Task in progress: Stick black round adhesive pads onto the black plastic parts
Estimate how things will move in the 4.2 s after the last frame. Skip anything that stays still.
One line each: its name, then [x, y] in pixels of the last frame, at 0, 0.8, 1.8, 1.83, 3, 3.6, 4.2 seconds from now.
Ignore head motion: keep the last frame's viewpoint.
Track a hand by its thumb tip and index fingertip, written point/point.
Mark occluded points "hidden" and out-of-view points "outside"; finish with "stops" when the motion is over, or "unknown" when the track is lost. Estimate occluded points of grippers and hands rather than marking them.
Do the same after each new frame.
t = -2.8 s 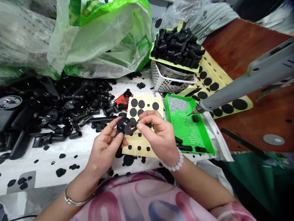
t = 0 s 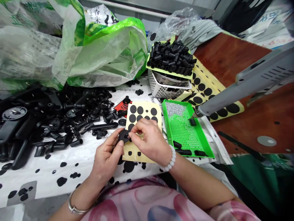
black plastic crank handle: [121, 140] [122, 154] [149, 150] [149, 150] [144, 155] [142, 155] [89, 149]
black round adhesive pad: hidden [155, 130] [155, 130] [155, 130] [150, 134] [152, 140] hidden
left hand: [125, 141]/[123, 129] [121, 140]/[123, 134] [154, 151]/[146, 143] [154, 151]/[146, 142] [149, 156]/[144, 145] [149, 158]/[144, 146] [102, 152]/[93, 138]
right hand: [131, 133]/[132, 137] [118, 139]/[128, 139] [155, 128]/[154, 130] [154, 128]/[154, 130] [149, 128]/[151, 131] [158, 143]/[157, 147] [87, 112]/[83, 96]

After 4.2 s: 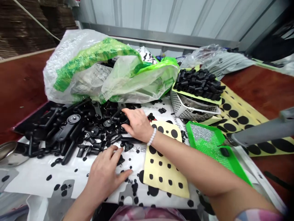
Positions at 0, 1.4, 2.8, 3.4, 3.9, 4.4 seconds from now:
black plastic crank handle: [119, 159] [104, 165] stops
black plastic crank handle: hidden [138, 145] [139, 154] [138, 156] [136, 151] [137, 145]
black round adhesive pad: hidden [156, 148] [154, 153] [151, 153] [152, 155] [148, 153]
left hand: [128, 165]/[122, 149] [145, 149]/[136, 137] [146, 158]/[143, 143] [148, 158]/[143, 144] [142, 154]/[138, 135] [146, 151]/[136, 131]
right hand: [122, 124]/[121, 110] [156, 148]/[157, 148] [156, 149]/[154, 149] [152, 150]/[153, 151] [154, 150]/[157, 154] [147, 153]/[147, 142]

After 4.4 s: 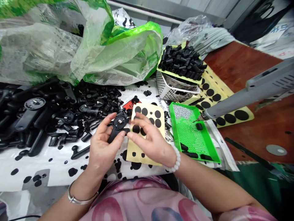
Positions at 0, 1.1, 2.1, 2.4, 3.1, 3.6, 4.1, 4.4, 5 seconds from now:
black plastic crank handle: [117, 126] [119, 126] [126, 132] [126, 133] [126, 133] [123, 136] [125, 136] [125, 136] [123, 140]
black round adhesive pad: [126, 131] [130, 136] [132, 127] [132, 127] [130, 128] [129, 128] [130, 128] [129, 128] [126, 137]
left hand: [126, 131]/[116, 113] [121, 128]/[117, 116] [128, 133]/[126, 121] [129, 134]/[127, 122] [130, 131]/[127, 123] [124, 129]/[125, 123] [127, 129]/[126, 123] [127, 129]/[125, 124] [124, 140]/[125, 132]
right hand: [127, 133]/[128, 123] [141, 132]/[141, 136] [139, 122]/[139, 126] [139, 122]/[140, 127] [137, 123]/[138, 128] [136, 124]/[138, 128] [137, 124]/[138, 128] [136, 125]/[137, 127] [131, 134]/[131, 132]

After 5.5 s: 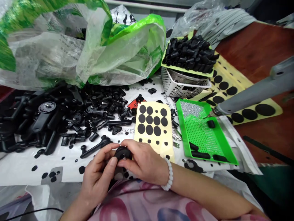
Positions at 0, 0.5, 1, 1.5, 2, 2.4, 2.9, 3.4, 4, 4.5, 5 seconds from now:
black plastic crank handle: [122, 157] [98, 146] [95, 150] stops
black plastic crank handle: hidden hidden hidden hidden hidden hidden hidden hidden [75, 95] [135, 135] [137, 149]
black round adhesive pad: [157, 131] [157, 131] [157, 131] [158, 130] [160, 136] [153, 138] [146, 138] [145, 138] [145, 132] [154, 105] [161, 120]
left hand: [115, 159]/[118, 146] [103, 144]/[98, 129] [152, 142]/[153, 127] [152, 142]/[152, 126] [152, 141]/[153, 126] [143, 141]/[142, 123] [144, 137]/[143, 136] [145, 137]/[143, 136] [78, 101]/[75, 98] [123, 137]/[123, 138] [143, 145]/[143, 130]
right hand: [117, 161]/[117, 150] [163, 133]/[159, 129] [158, 129]/[155, 128] [158, 126]/[157, 128] [166, 139]/[163, 143] [163, 137]/[164, 143] [153, 130]/[154, 113] [148, 133]/[147, 137] [154, 132]/[152, 134] [150, 132]/[155, 110] [159, 136]/[160, 123]

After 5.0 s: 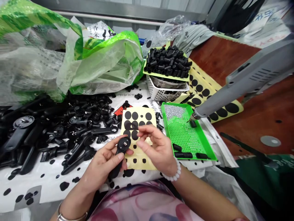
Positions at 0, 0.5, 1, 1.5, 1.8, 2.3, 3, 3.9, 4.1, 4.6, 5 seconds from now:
black plastic crank handle: [119, 157] [121, 153] [121, 154] [122, 153] [122, 152] [123, 153] [122, 155] [120, 157] [121, 159] [121, 157] [86, 144]
black round adhesive pad: [134, 127] [127, 146] [127, 146] [126, 146] [126, 145] [127, 145] [126, 147] [123, 148] [125, 151] [123, 153] hidden
left hand: [125, 153]/[126, 136] [127, 154]/[129, 136] [126, 155]/[128, 136] [127, 150]/[129, 136] [126, 148]/[128, 136] [125, 148]/[127, 138] [125, 149]/[126, 139] [121, 149]/[125, 140] [123, 149]/[127, 142] [119, 152]/[127, 146] [88, 149]/[86, 134]
right hand: [137, 142]/[137, 129] [134, 142]/[135, 144] [133, 143]/[134, 145] [132, 144]/[134, 145] [132, 143]/[133, 145] [133, 142]/[133, 145] [133, 143]/[134, 146] [127, 147]/[133, 131] [124, 144]/[127, 140] [122, 160]/[120, 149] [135, 142]/[132, 142]

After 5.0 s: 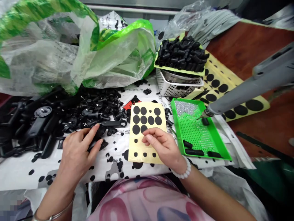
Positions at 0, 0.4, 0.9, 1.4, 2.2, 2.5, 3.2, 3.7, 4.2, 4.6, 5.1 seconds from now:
black plastic crank handle: [97, 135] [92, 143] stops
black round adhesive pad: [144, 130] [144, 130] [144, 130] [144, 130] [153, 139] [151, 139] [154, 141] [149, 153] [161, 149] [161, 147] [159, 146]
left hand: [99, 139]/[98, 125] [134, 143]/[137, 129] [141, 143]/[139, 127] [140, 142]/[138, 127] [141, 142]/[139, 127] [145, 141]/[143, 130] [153, 141]/[150, 127] [152, 133]/[146, 125] [144, 132]/[149, 124] [141, 133]/[148, 123] [143, 133]/[147, 131]
right hand: [146, 135]/[143, 135] [151, 127]/[147, 126] [145, 127]/[143, 128] [145, 126]/[144, 125] [158, 141]/[157, 147] [157, 139]/[158, 141] [159, 147]/[156, 152] [157, 159]/[152, 162] [168, 155]/[165, 158] [168, 153]/[167, 156] [167, 153]/[168, 157]

